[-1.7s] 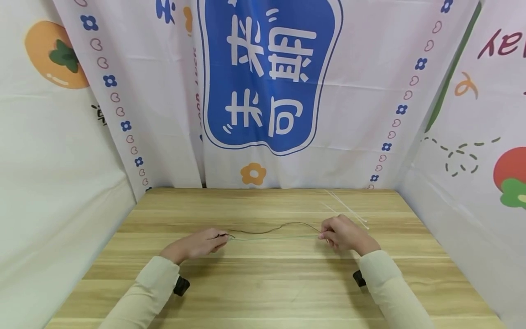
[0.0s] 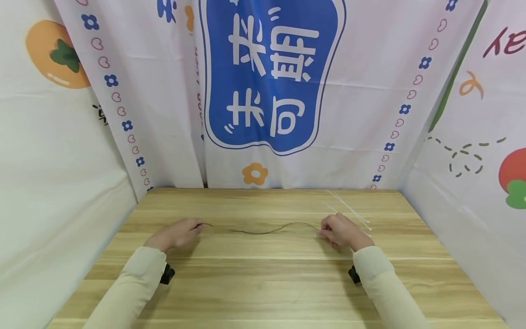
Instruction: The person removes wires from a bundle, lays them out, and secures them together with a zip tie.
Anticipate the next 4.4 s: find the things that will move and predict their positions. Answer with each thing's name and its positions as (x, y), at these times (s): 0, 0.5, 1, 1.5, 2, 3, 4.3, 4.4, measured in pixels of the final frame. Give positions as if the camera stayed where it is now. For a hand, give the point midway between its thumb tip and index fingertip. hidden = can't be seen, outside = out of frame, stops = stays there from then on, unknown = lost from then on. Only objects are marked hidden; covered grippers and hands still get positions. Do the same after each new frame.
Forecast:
black wire: (202, 224) (209, 226) (223, 230) (238, 233) (253, 244) (264, 249) (270, 247) (270, 247)
left hand: (197, 231) (201, 232) (215, 236) (232, 239) (247, 250) (258, 253) stops
right hand: (314, 236) (312, 231) (302, 233) (289, 237) (277, 241) (265, 254) (268, 253) (271, 253)

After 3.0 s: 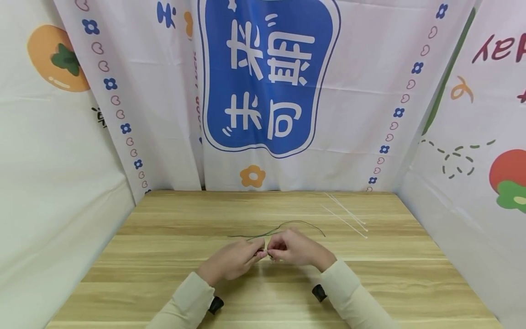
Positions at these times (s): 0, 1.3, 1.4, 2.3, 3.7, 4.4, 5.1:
right hand: (262, 255) (266, 254) (269, 254) (272, 251) (280, 250) stops

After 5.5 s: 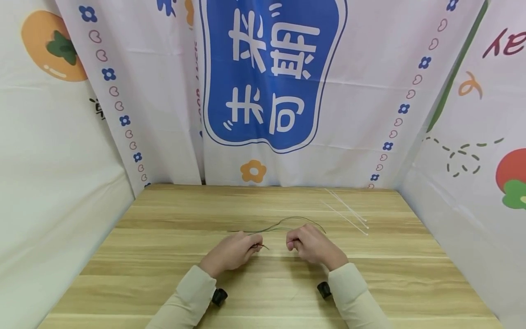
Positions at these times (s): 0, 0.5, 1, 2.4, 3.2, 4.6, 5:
black wire: (258, 245) (259, 243) (258, 245) (256, 242) (245, 240) (254, 241) (260, 241)
left hand: (252, 249) (252, 250) (251, 250) (245, 251) (235, 246) (246, 248) (251, 247)
right hand: (286, 244) (291, 241) (276, 245) (295, 239) (296, 240) (279, 230) (266, 243)

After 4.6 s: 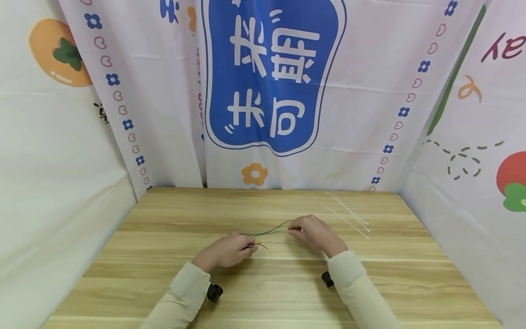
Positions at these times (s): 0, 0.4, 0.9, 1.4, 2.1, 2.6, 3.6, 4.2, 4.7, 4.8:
black wire: (256, 244) (261, 244) (264, 242) (266, 242) (270, 241) stops
yellow wire: (261, 242) (266, 242) hidden hidden hidden (260, 243) (244, 244) (230, 242) (225, 246) (225, 245)
left hand: (247, 250) (252, 250) (259, 248) (257, 249) (252, 250) (242, 249) (228, 248) (214, 246) (209, 248) (209, 246)
right hand: (280, 233) (267, 246) (260, 245) (264, 241) (272, 242) (279, 245) (297, 243) (307, 241) (316, 245) (316, 247)

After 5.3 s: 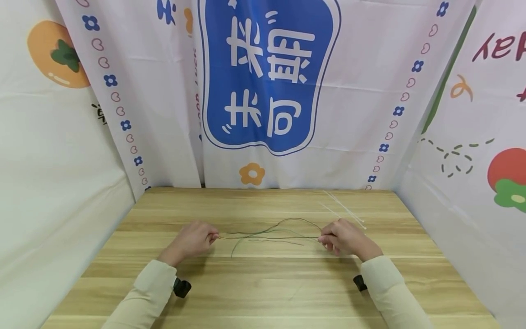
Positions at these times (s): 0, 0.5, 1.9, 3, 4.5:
black wire: (270, 239) (269, 241) (265, 252) stops
red wire: hidden hidden (215, 240) (243, 245) (267, 249)
yellow wire: (223, 237) (221, 240) (223, 238) (250, 243) hidden
left hand: (205, 238) (206, 243) (211, 247) (237, 250) (261, 256)
right hand: (316, 243) (311, 242) (309, 229) (290, 238) (259, 252)

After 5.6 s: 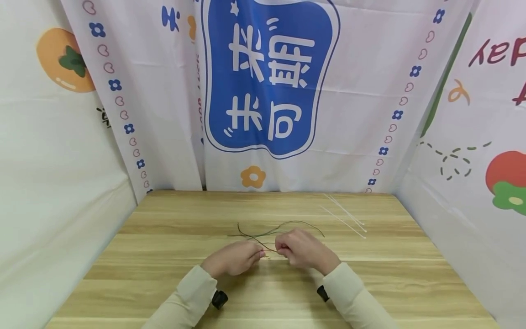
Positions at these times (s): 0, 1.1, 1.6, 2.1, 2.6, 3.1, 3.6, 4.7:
red wire: (270, 251) (269, 249) (267, 248) (269, 249) (269, 249) (287, 244) stops
yellow wire: (267, 257) (255, 251) (253, 246) (267, 251) (269, 252) (272, 241) (270, 242) (274, 247)
left hand: (253, 258) (237, 257) (233, 249) (240, 246) (242, 246) (219, 244) (223, 244) (230, 247)
right hand: (273, 252) (291, 246) (289, 253) (290, 258) (282, 263) (313, 247) (304, 249) (306, 248)

